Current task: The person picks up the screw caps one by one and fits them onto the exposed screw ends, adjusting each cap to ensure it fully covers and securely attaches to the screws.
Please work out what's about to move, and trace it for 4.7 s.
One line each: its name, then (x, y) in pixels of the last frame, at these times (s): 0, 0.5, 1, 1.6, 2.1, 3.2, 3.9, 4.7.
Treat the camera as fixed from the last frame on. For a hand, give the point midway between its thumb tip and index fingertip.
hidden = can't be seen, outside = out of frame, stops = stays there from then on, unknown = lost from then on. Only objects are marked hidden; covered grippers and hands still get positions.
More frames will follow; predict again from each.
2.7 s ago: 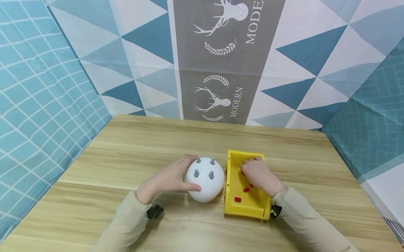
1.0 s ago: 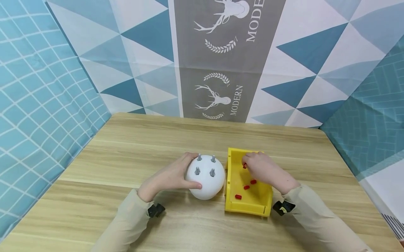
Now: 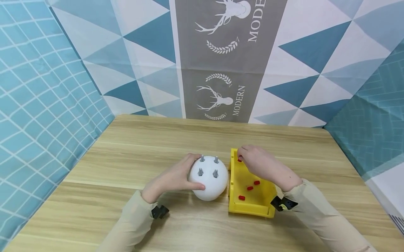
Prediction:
red screw cap: (240, 159) (237, 156) (233, 154) (225, 152) (218, 150) (205, 152) (202, 155) (202, 155)
right hand: (237, 162) (234, 158) (228, 156) (220, 153) (213, 151) (200, 154) (198, 154) (197, 155)

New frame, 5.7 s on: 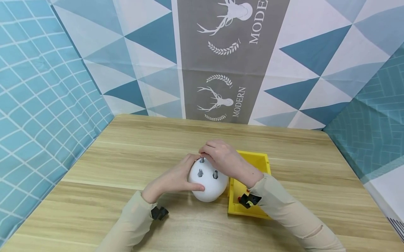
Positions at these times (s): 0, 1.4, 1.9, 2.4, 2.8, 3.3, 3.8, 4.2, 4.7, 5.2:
right hand: (197, 156) (196, 160) (195, 161) (196, 159) (200, 159) (210, 163) (216, 164) (227, 169) (238, 174) (245, 181)

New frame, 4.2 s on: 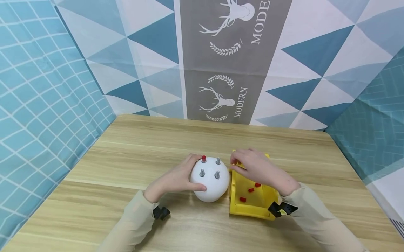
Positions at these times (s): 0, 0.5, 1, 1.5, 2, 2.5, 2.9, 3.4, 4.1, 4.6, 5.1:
red screw cap: (258, 185) (258, 185) (258, 185) hidden hidden hidden hidden hidden hidden (250, 176) (249, 174)
right hand: (228, 169) (239, 174) (246, 181) (249, 188) (250, 190) (251, 187) (250, 185) (251, 184) (249, 181) (249, 180) (247, 177)

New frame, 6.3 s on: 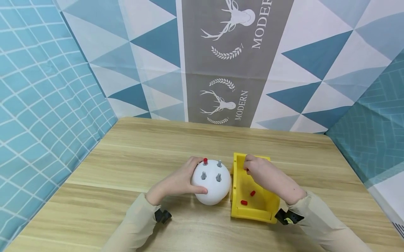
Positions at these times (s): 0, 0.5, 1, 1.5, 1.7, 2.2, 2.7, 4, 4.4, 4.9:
red screw cap: (248, 172) (245, 169) (239, 164) (232, 160) (229, 160) (225, 160) (222, 159) (219, 161) hidden hidden
right hand: (244, 174) (240, 172) (234, 167) (228, 164) (225, 163) (219, 163) (217, 162) (214, 164) stops

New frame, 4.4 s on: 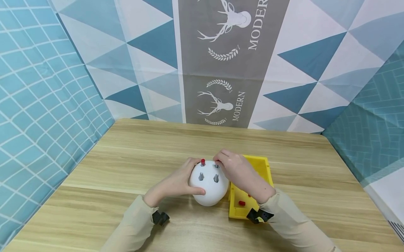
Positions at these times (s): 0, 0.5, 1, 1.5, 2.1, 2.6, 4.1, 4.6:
right hand: (211, 165) (211, 165) (210, 166) (210, 166) (209, 167) (216, 165) (243, 172) (243, 178)

